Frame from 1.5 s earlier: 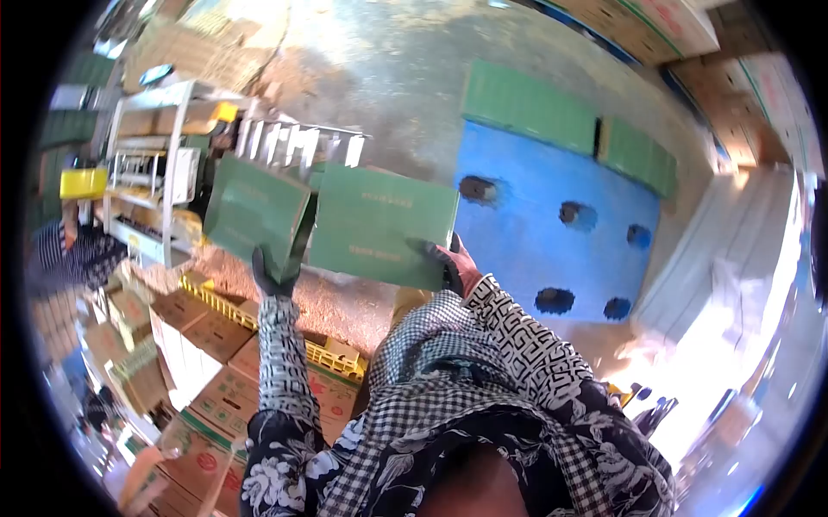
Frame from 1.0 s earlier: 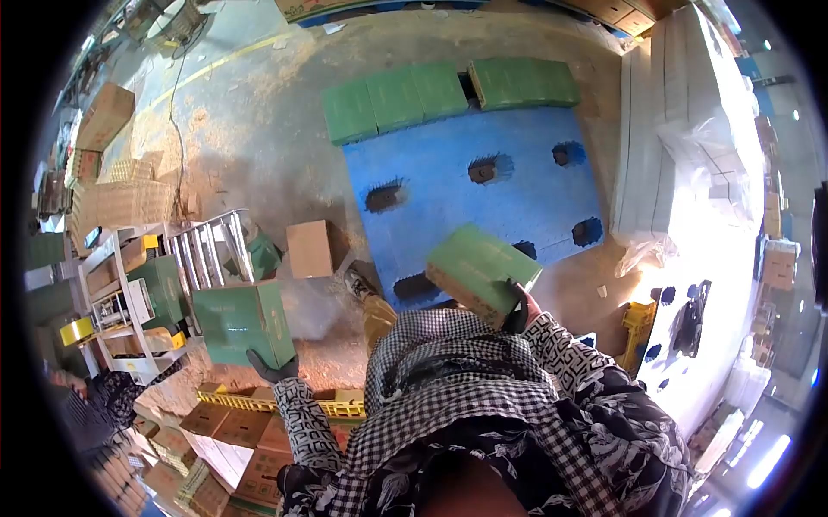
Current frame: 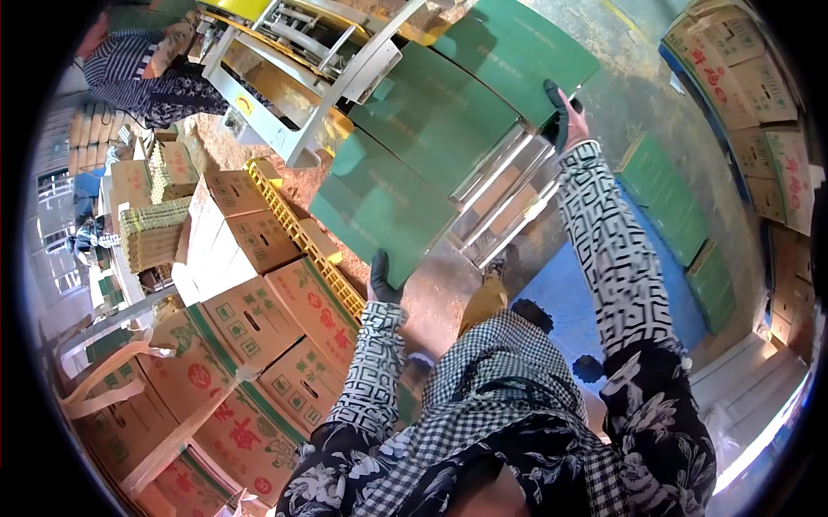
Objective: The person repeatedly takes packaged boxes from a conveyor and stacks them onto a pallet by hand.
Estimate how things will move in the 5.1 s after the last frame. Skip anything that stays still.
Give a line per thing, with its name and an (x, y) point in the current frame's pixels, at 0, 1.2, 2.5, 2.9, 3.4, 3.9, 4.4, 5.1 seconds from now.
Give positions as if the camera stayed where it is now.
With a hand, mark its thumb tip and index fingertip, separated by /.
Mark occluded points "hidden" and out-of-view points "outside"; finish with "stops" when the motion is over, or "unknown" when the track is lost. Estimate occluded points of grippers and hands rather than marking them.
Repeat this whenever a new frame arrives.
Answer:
green carton: (382, 207) (651, 332) (693, 304) stops
green carton: (520, 54) (698, 371) (707, 339) stops
green carton: (433, 119) (684, 356) (699, 326) stops
green carton: hidden (622, 243) (622, 243) (568, 205) (605, 290) (652, 321) (662, 267) (668, 277)
green carton: hidden hidden hidden (481, 111) (543, 148) (630, 284) (641, 243) (649, 247)
left hand: (376, 255)/(386, 244) (610, 335)/(609, 327) (594, 279)/(603, 264) (487, 215)/(463, 192) (499, 170)/(507, 171) (591, 286)/(591, 281) (620, 242)/(617, 234) (612, 323)/(631, 300)
right hand: (572, 96)/(551, 87) (666, 383)/(663, 376) (600, 328)/(596, 326) (554, 265)/(569, 227) (613, 327)/(604, 314) (651, 340)/(639, 328) (651, 284)/(645, 281) (610, 274)/(604, 266)

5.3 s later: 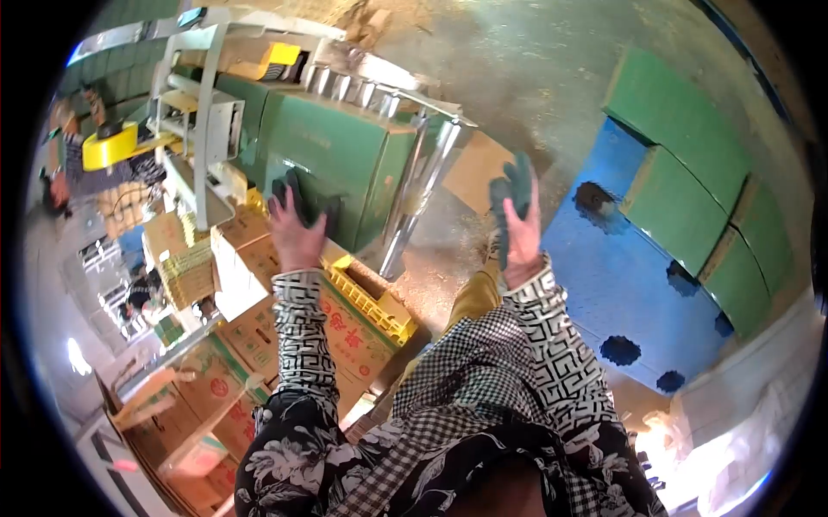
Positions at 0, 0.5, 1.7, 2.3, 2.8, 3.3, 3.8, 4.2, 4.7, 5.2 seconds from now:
green carton: (334, 168) (515, 255) (622, 169) stops
green carton: (243, 123) (243, 123) (243, 123) (399, 207) (575, 341) (667, 367) (667, 354) stops
green carton: hidden hidden hidden (278, 146) (336, 154) (642, 329) (645, 315) stops
green carton: hidden hidden hidden hidden hidden (309, 172) (309, 172) (298, 183) (345, 197) (557, 271)
left hand: (321, 216)/(282, 190) (495, 311)/(469, 278) (540, 241)/(534, 210) (257, 193)/(271, 189) (294, 188)/(325, 174) (620, 328)/(613, 314) (532, 308)/(531, 300) (352, 251)/(306, 216) (312, 235)/(347, 223) (523, 303)/(521, 287)
right hand: (494, 206)/(523, 165) (576, 301)/(573, 279) (576, 261)/(566, 256) (453, 289)/(479, 260) (574, 369)/(564, 350) (648, 381)/(642, 368) (601, 343)/(597, 342) (552, 243)/(559, 216) (391, 241)/(453, 203) (626, 369)/(621, 362)

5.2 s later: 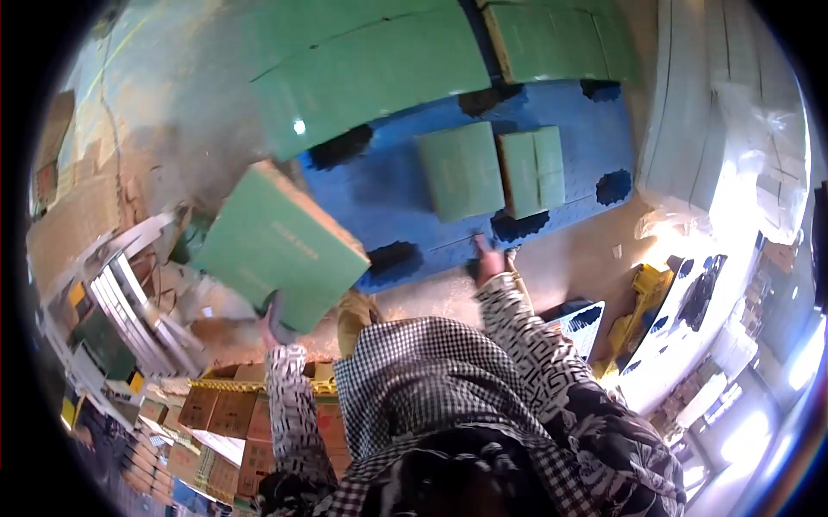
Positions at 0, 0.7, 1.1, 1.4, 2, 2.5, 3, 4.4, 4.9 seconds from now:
green carton: (532, 171) (624, 136) (635, 114) (625, 114) (625, 114) (625, 114) (625, 114) hidden hidden
green carton: (461, 171) (578, 140) (600, 114) (593, 112) stops
green carton: (281, 246) (523, 144) (550, 116) (545, 123) stops
green carton: (103, 343) (103, 343) (103, 343) (103, 343) (146, 325) (126, 320) (453, 222) (445, 152) (445, 152)
green carton: hidden hidden hidden hidden (77, 389) (77, 389) (233, 271) (368, 186) (391, 207)
green carton with brown base: (254, 220) (254, 220) (254, 220) (254, 220) (254, 220) (254, 220) hidden (257, 228) (250, 241)
left hand: (272, 298)/(270, 286) (495, 165)/(480, 148) (523, 135)/(512, 122) (486, 180)/(473, 168) (148, 366)/(121, 365) (108, 365)/(117, 352) (253, 328)/(256, 310) (264, 243)/(272, 240) (263, 272)/(269, 264)
right hand: (469, 240)/(464, 238) (609, 166)/(605, 165) (623, 141)/(616, 139) (569, 211)/(562, 211) (207, 324)/(213, 273) (143, 329)/(138, 289) (483, 238)/(478, 235) (384, 230)/(392, 198) (424, 221)/(427, 194)

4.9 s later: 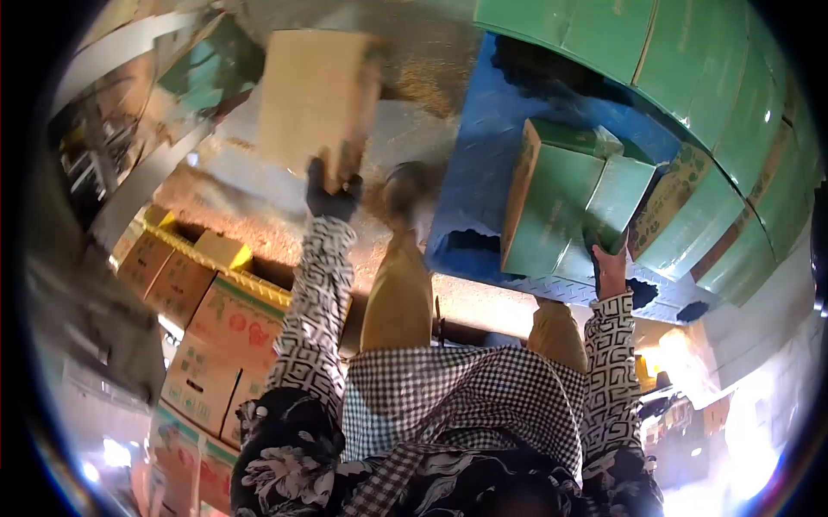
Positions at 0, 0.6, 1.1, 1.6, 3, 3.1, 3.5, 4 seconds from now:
green carton: (576, 204) (519, 195) (676, 385) hidden (443, 203) (455, 180) (512, 119) (527, 122)
green carton with brown base: (320, 103) (373, 271) (500, 265) hidden (546, 225) (553, 217) (625, 169) (625, 169)
left hand: (314, 165)/(330, 154) (389, 311)/(319, 298) (440, 364)/(425, 328) (126, 482)/(112, 456) (386, 234)/(381, 202) (402, 210)/(397, 179) (455, 148)/(450, 112) (407, 242)/(372, 194)
right hand: (592, 249)/(615, 220) (543, 237)/(565, 205) (677, 456)/(670, 431) unknown

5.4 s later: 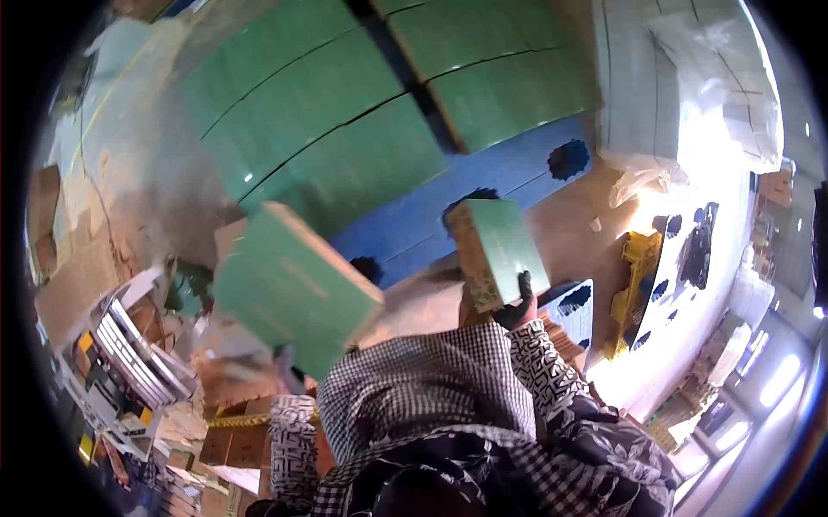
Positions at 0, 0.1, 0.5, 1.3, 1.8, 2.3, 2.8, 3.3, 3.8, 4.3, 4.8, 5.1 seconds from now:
green carton: (498, 252) (550, 226) (587, 151) (583, 145) (583, 145) (583, 145) (583, 145) (577, 143) (586, 150) stops
green carton: (295, 291) (413, 254) (544, 173) (545, 165) stops
green carton: hidden hidden hidden (127, 355) (109, 373) (200, 299) (505, 188) (490, 193) (488, 185) (499, 188) stops
blue plastic pallet: (446, 200) (446, 200) (446, 200) (446, 200) (446, 200) (446, 200) (446, 200) (446, 200) (446, 200) (446, 200) (395, 263) (396, 254)
left hand: (283, 350)/(284, 339) (381, 306)/(376, 297) (527, 198)/(521, 192) (304, 295)/(275, 290) (131, 377)/(117, 391) (251, 367)/(219, 355) (487, 227)/(473, 218) (466, 210)/(453, 207) (476, 202)/(465, 202) (309, 304)/(303, 307) (300, 293)/(294, 293) (299, 285)/(291, 285)
right hand: (527, 275)/(507, 269) (569, 251)/(551, 245) (599, 174)/(591, 172) (528, 212)/(525, 209) (233, 282)/(233, 276) (250, 305)/(275, 264) (545, 206)/(554, 198) (588, 168)/(591, 166) (541, 208)/(531, 208) (485, 234)/(480, 234) (468, 221)/(461, 223) (452, 217)/(447, 220)

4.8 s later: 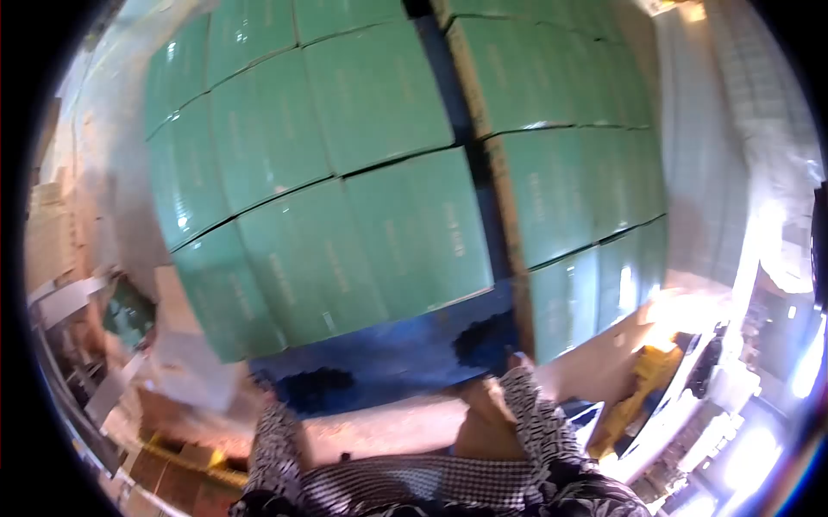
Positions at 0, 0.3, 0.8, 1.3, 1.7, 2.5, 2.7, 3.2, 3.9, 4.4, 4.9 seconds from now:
green carton: hidden hidden hidden hidden hidden hidden hidden (388, 457) (351, 509) stops
green carton: hidden hidden hidden hidden hidden hidden hidden (299, 440) (373, 413) stops
green carton: hidden hidden hidden hidden hidden hidden hidden hidden hidden (114, 428) (277, 434)
blue plastic pallet: (395, 355) (402, 351) (387, 348) (358, 355) (331, 386) stops
left hand: (268, 378)/(261, 373) (268, 366)/(259, 360) (268, 367)/(257, 357) (272, 364)/(254, 365) (185, 475)/(187, 467) unknown
right hand: (507, 340)/(497, 339) (488, 330)/(481, 332) (513, 337)/(510, 342) (481, 355)/(472, 363) (107, 452)/(115, 413) unknown

